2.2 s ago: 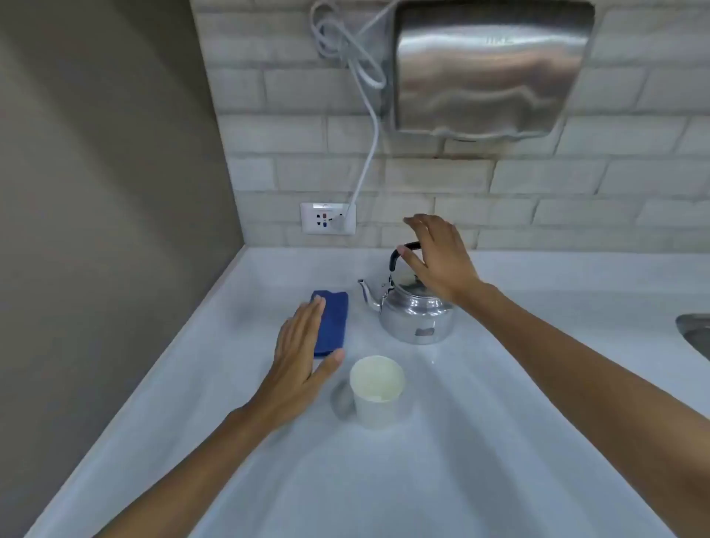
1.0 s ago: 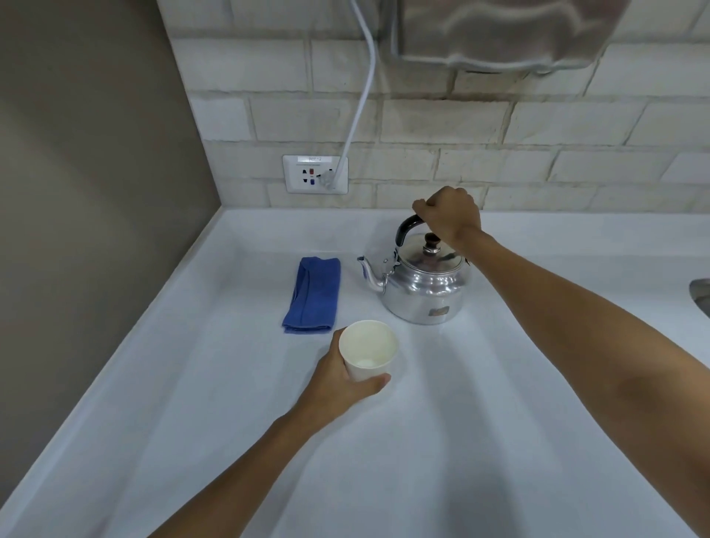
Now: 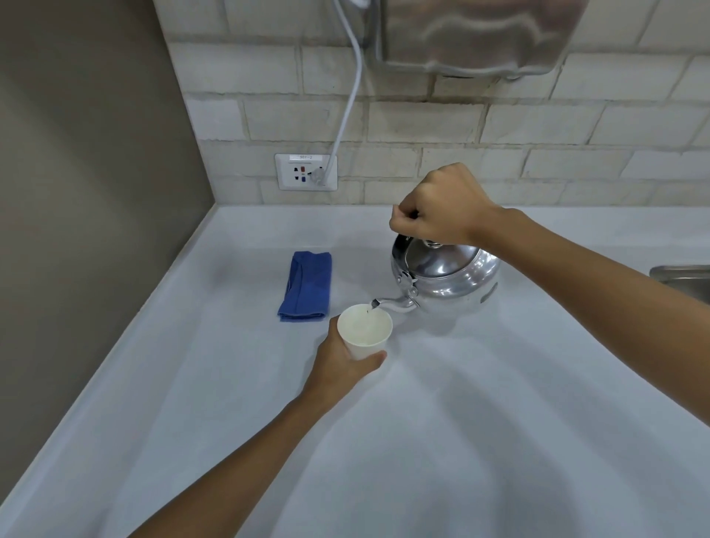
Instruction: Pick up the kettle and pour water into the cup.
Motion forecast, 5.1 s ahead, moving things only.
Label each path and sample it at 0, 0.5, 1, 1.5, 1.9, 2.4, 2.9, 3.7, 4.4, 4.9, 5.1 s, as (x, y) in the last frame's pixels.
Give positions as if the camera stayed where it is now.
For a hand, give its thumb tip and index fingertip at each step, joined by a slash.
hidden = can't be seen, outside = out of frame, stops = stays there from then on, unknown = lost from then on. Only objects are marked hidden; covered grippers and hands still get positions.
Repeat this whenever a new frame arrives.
silver kettle with black handle: (447, 275) (456, 268) (458, 263) (460, 261) (460, 255) (461, 254) (464, 252) (462, 259) (424, 271) (409, 265) (408, 266)
right hand: (407, 206)/(436, 214) (406, 205)/(436, 214) (407, 199)/(437, 206) (408, 200)/(438, 207) (407, 195)/(439, 203) (407, 196)/(440, 202) (408, 194)/(439, 200) (411, 197)/(442, 205) (422, 178)/(440, 202) (409, 184)/(417, 205) (405, 186)/(418, 206)

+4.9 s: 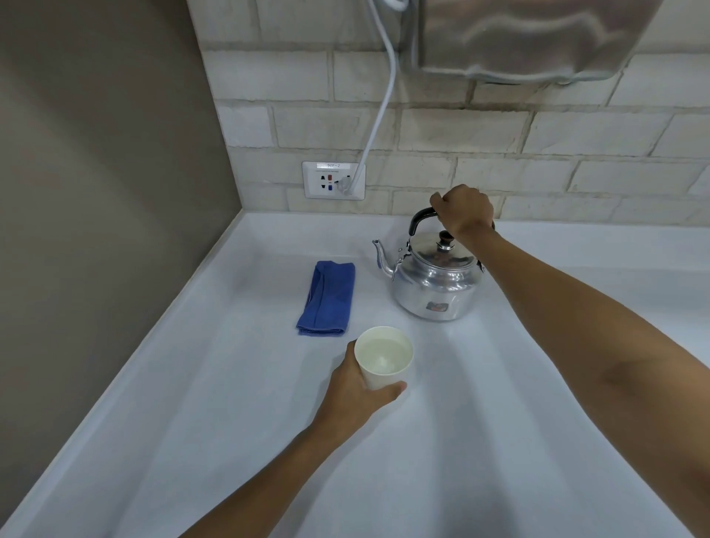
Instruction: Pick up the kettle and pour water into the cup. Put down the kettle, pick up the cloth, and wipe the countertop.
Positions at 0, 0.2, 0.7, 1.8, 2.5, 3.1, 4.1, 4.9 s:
folded blue cloth: (327, 298) (327, 298) (327, 298) (342, 344) (273, 370) (270, 440) (345, 490) (465, 475)
left hand: (406, 386)/(376, 342) (405, 385)/(375, 342) (354, 410)/(337, 335) (346, 349)/(357, 320) (280, 373)/(275, 340) (275, 459)/(271, 435) (307, 423)/(306, 382) (300, 415)/(287, 375)
right hand: (440, 197)/(448, 220) (437, 199)/(450, 221) (448, 267)/(464, 251) (424, 363)/(449, 335) (425, 364)/(449, 337) (424, 364)/(449, 337) (421, 436)/(413, 413) (448, 461)/(453, 414)

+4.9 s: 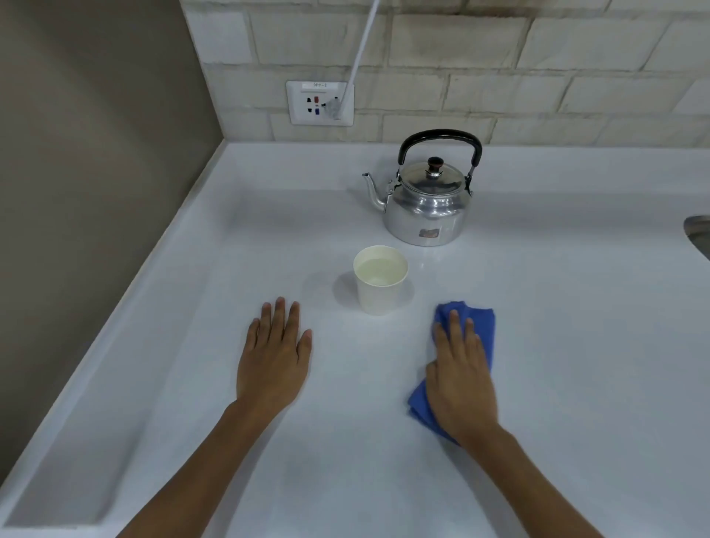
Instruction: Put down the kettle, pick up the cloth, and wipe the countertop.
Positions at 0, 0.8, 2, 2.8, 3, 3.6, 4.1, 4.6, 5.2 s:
folded blue cloth: (455, 368) (468, 352) (491, 287) (473, 340) (406, 382) (403, 391) (283, 317) (291, 286) (321, 244)
left hand: (304, 331)/(288, 297) (304, 336)/(289, 299) (305, 334)/(288, 297) (305, 330)/(289, 296) (303, 331)/(288, 297) (432, 391)/(419, 369) (293, 302)/(280, 274) (300, 273)/(294, 246) (330, 236)/(331, 215)
right hand: (440, 358)/(445, 321) (449, 345)/(447, 303) (483, 277)/(482, 249) (461, 330)/(467, 301) (385, 371)/(395, 333) (445, 288)/(454, 264) (442, 289)/(453, 266) (445, 288)/(452, 264) (444, 289)/(457, 260)

